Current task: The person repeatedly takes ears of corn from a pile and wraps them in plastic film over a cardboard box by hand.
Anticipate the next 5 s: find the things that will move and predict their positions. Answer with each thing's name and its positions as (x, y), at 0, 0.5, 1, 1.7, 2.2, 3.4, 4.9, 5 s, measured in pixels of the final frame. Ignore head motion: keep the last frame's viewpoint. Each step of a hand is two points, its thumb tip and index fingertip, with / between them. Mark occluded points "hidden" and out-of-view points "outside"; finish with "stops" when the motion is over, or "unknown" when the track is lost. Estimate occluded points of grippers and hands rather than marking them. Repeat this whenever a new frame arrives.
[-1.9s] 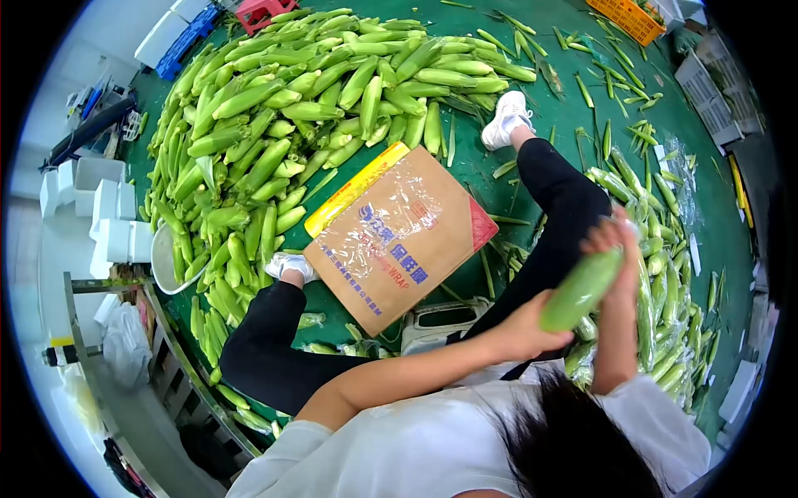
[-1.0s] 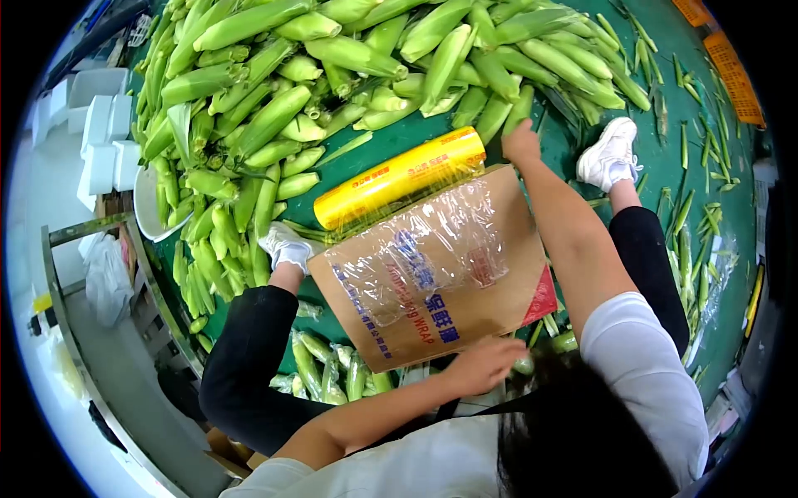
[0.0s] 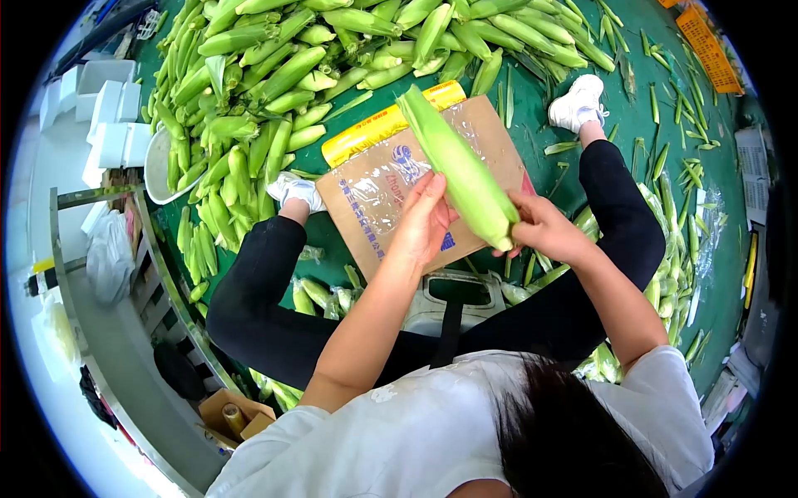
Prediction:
green ear of corn: (461, 172) (398, 129) (407, 158) (400, 197) (402, 153) (601, 358) hidden hidden
green ear of corn: hidden hidden hidden hidden hidden hidden (440, 150) (449, 174)
left hand: (437, 169)/(456, 159) (404, 127)/(409, 112) (414, 186)/(414, 153) (382, 202)/(381, 193) (399, 119)/(405, 103) (565, 364)/(572, 335) (452, 197)/(424, 150) (453, 220)/(430, 166)
right hand: (511, 227)/(490, 205) (602, 119)/(592, 111) (468, 161)/(470, 154) (430, 193)/(414, 178) (393, 180)/(387, 152) (646, 252)/(637, 213) (463, 112)/(448, 103) (468, 139)/(447, 129)

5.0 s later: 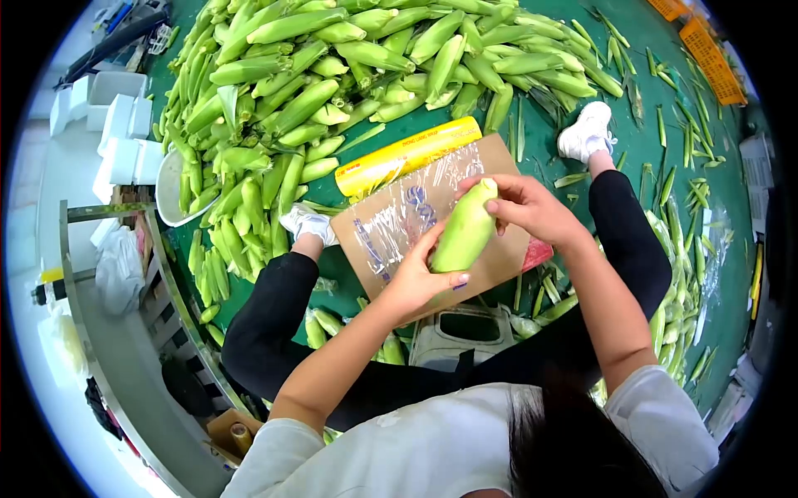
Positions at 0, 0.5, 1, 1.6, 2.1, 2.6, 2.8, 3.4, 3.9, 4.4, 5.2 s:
green ear of corn: (464, 229) (451, 214) (437, 220) (425, 239) (421, 212) (467, 311) (480, 354) (652, 389) hidden hidden hidden
green ear of corn: (497, 110) (497, 110) (497, 110) (497, 110) (497, 110) (497, 110) (497, 110) (497, 110) (497, 110) (499, 103) (434, 182)
left hand: (466, 270)/(445, 214) (454, 255)/(440, 225) (430, 238)/(430, 205) (385, 267)/(383, 265) (399, 161)/(396, 141) (467, 206)/(477, 188) (474, 229)/(479, 203) (603, 413)/(617, 376) (535, 282)/(535, 255) (512, 284)/(522, 257) (438, 216)/(417, 184)
right hand: (484, 198)/(463, 184) (517, 217)/(514, 201) (484, 208)/(487, 210) (451, 246)/(429, 228) (417, 199)/(419, 182) (456, 334)/(452, 323) (484, 378)/(468, 362) (678, 402)/(683, 347) (568, 456)/(568, 447) (488, 117)/(514, 108) (571, 179)/(570, 176)

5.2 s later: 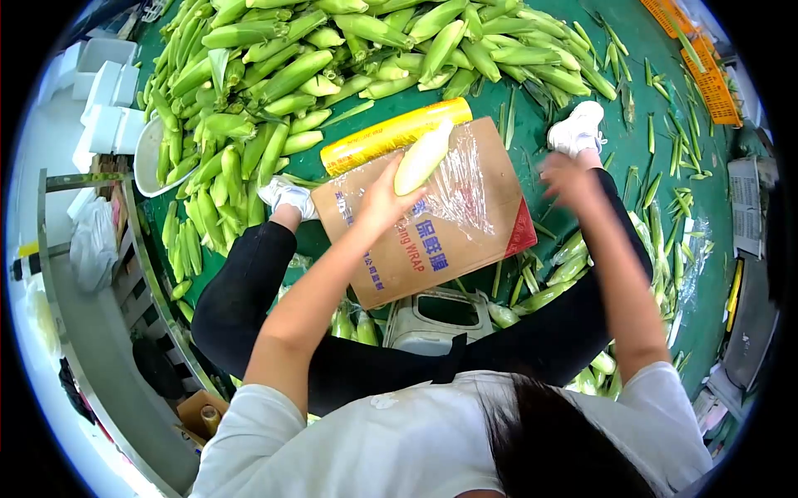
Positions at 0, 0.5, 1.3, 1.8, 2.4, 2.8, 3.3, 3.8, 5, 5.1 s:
green ear of corn: (423, 158) (416, 192) (409, 231) (410, 191) (538, 301) (589, 333) hidden hidden hidden hidden
green ear of corn: (441, 50) (441, 50) (441, 50) (441, 50) (441, 50) (441, 50) (441, 50) (431, 60) (388, 182) (391, 184)
left hand: (425, 192)/(406, 158) (408, 213)/(415, 177) (394, 214)/(394, 208) (425, 155)/(432, 137) (471, 274)/(480, 245) (560, 396)/(565, 368) (456, 248)/(466, 216) (437, 157)/(432, 139) (374, 232)/(364, 217) (373, 227)/(366, 220)
right hand: (563, 167)/(561, 165) (437, 201)/(443, 193) (420, 227)/(412, 211) (390, 213)/(376, 185) (552, 291)/(500, 284) (642, 300)/(637, 263) (637, 352)/(638, 352) (426, 48)/(433, 67) (415, 195)/(392, 168) (418, 198)/(396, 173)

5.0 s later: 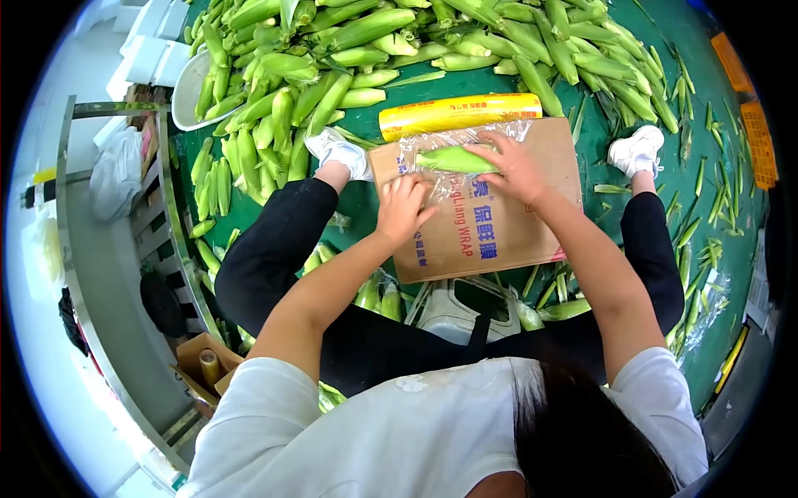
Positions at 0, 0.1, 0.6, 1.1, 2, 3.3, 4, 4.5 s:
green ear of corn: (459, 159) (461, 162) (468, 193) (491, 193) (622, 404) hidden hidden hidden
green ear of corn: (539, 85) (539, 85) (539, 85) (539, 85) (539, 85) (541, 124) (467, 157) (473, 174)
left hand: (432, 207)/(426, 189) (433, 202)/(427, 193) (463, 166)/(483, 132) (515, 156)/(525, 142) (588, 438)/(591, 419) (553, 111)/(532, 102) (461, 130)/(474, 126) (500, 185)/(504, 155)
right hand: (483, 179)/(468, 146) (486, 182)/(471, 152) (482, 171)/(483, 153) (467, 221)/(460, 192) (687, 372)/(694, 337) (567, 138)/(570, 113) (705, 191)/(721, 204) (521, 183)/(527, 176)

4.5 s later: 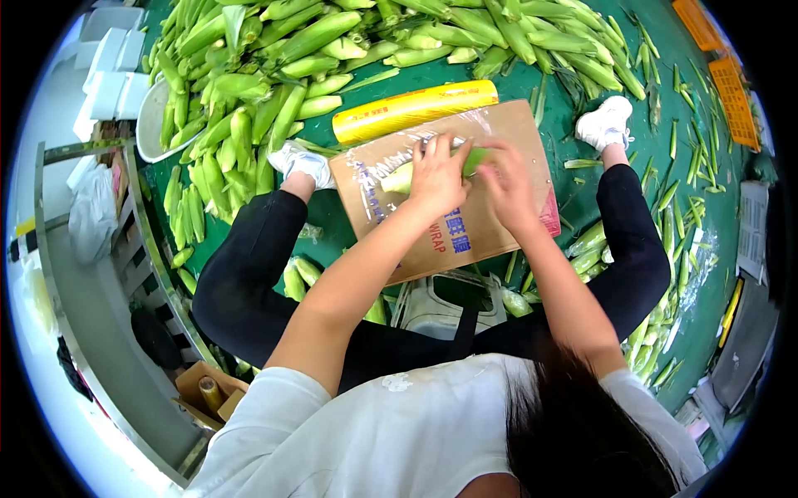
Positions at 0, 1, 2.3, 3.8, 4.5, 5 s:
green ear of corn: (434, 169) (423, 164) (627, 365) hidden hidden hidden
green ear of corn: hidden hidden hidden (453, 157) (424, 165) (422, 172)
left hand: (463, 177)/(462, 146) (413, 116)/(421, 92) (601, 409)/(603, 384) (439, 186)/(429, 142) (397, 213)/(394, 206) (408, 142)/(411, 116)
right hand: (483, 172)/(488, 164) (436, 130)/(439, 109) (680, 335)/(678, 292) (512, 193)/(526, 195) (460, 183)/(432, 158) (438, 136)/(433, 114)

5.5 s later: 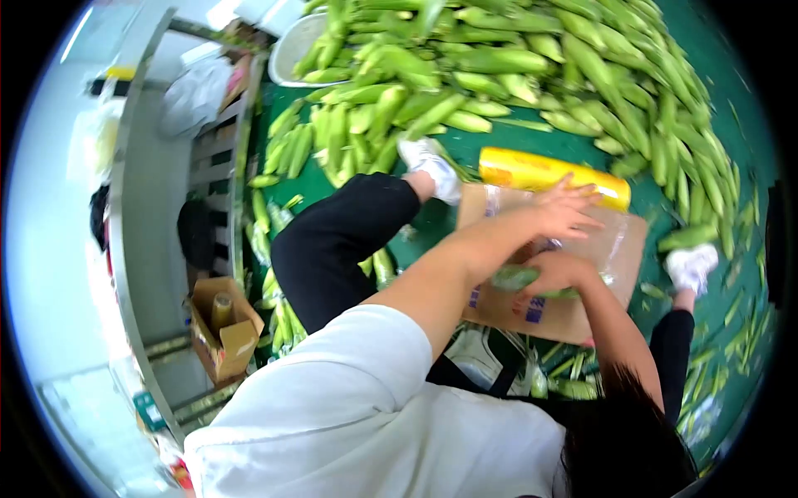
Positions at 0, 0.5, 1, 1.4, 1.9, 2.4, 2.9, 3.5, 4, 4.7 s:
green ear of corn: (534, 280) (626, 392) hidden hidden hidden hidden hidden hidden hidden hidden
green ear of corn: (612, 79) (612, 79) (612, 79) (613, 82) (578, 237) (565, 216) (553, 259) (540, 328) (616, 392) hidden
left hand: (584, 237)/(601, 226) (565, 366)/(580, 344) (630, 284)/(633, 284) (599, 65)/(604, 85) (535, 237)/(552, 207) (516, 235)/(517, 222) (538, 231)/(545, 213) (578, 274)/(598, 264) (560, 400)/(575, 367) (484, 75)/(479, 56)
right hand: (519, 304)/(518, 280) (653, 395)/(637, 366) outside/(599, 491) (669, 437)/(684, 427) (615, 278)/(617, 280) (561, 234)/(560, 197) (564, 236)/(569, 220) (517, 348)/(514, 329) (633, 380)/(626, 343) outside/(574, 497)

